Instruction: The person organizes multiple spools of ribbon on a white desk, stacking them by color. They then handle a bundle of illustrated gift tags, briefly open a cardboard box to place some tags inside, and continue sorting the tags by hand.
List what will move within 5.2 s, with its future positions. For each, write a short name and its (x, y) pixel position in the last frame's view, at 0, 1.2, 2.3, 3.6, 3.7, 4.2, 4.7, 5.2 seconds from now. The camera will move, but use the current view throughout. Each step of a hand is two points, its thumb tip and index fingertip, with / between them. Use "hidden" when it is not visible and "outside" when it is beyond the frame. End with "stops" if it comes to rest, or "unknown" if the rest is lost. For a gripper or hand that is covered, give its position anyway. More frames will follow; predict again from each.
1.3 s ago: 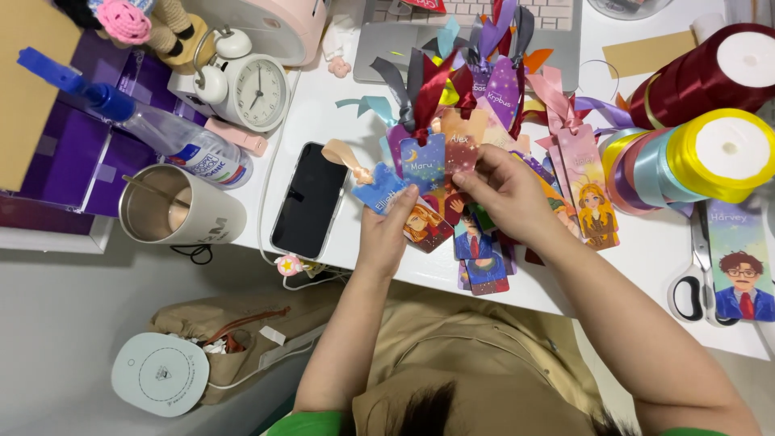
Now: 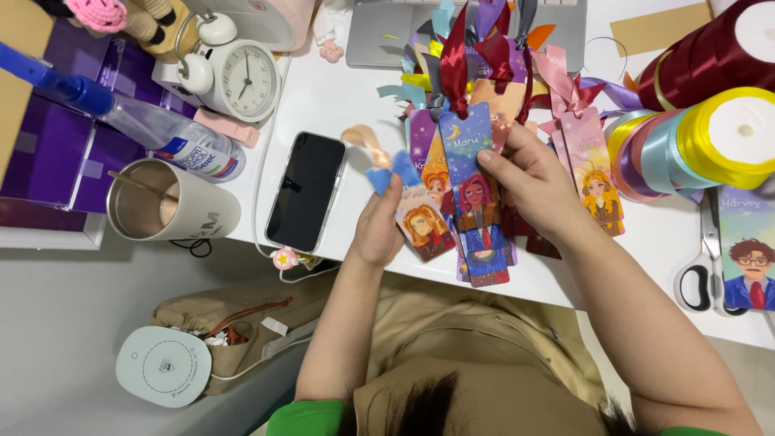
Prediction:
bunch of illustrated tags with peach and burgundy ribbons: (454, 194) (454, 187) (388, 172) (396, 203) (397, 204) (392, 202) (393, 196) (397, 194)
orange tag with green-hatted character and pale yellow ribbon: hidden (545, 197) (545, 197) (545, 197) (545, 197) (536, 187) (558, 169) (554, 174)
left hand: (395, 174)/(428, 162) (413, 165)/(410, 139) (367, 147)/(390, 151) (372, 166)/(339, 129) (372, 168)/(335, 128) (360, 171)/(317, 135) (353, 167)/(294, 139) (358, 166)/(301, 137)
right hand: (472, 150)/(472, 150) (463, 160)/(454, 167) (452, 186)/(509, 115) (630, 97)/(647, 82) (630, 98)/(646, 83) (524, 213)/(534, 154) (562, 136)/(549, 133) (568, 138)/(550, 114)

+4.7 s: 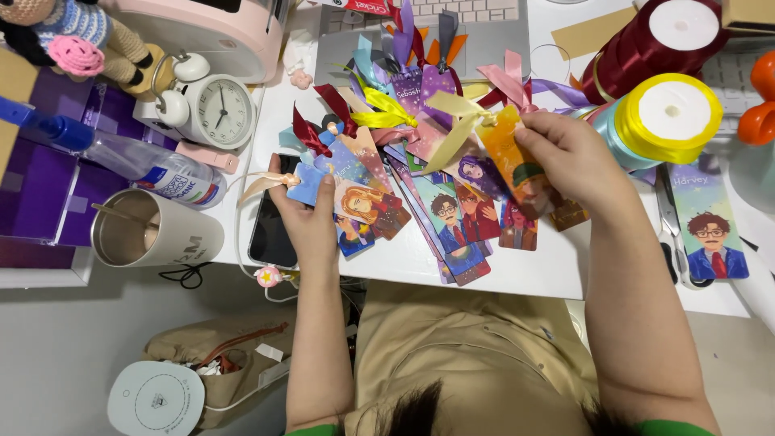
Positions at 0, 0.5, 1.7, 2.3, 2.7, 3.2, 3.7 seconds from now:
bunch of illustrated tags with peach and burgundy ribbons: (355, 194) (356, 190) (350, 194) (349, 198) (348, 201) (372, 214) (372, 214)
orange tag with green-hatted character and pale yellow ribbon: (518, 163) (511, 166) hidden hidden hidden hidden (538, 180)
pink tag with blonde character and bright yellow ribbon: hidden hidden (431, 172) (420, 178) (418, 171) (416, 157) (376, 164)
left hand: (330, 181)/(272, 159) (333, 179)/(278, 157) (353, 173)/(285, 141) (349, 171)/(282, 142) (351, 170)/(285, 139) (359, 167)/(287, 138) (372, 164)/(369, 167)
right hand: (519, 133)/(508, 133) (521, 133)/(502, 114) (467, 164)/(474, 138) (459, 153)/(463, 135) (462, 150)/(467, 133) (460, 148)/(467, 130) (447, 167)/(442, 150)

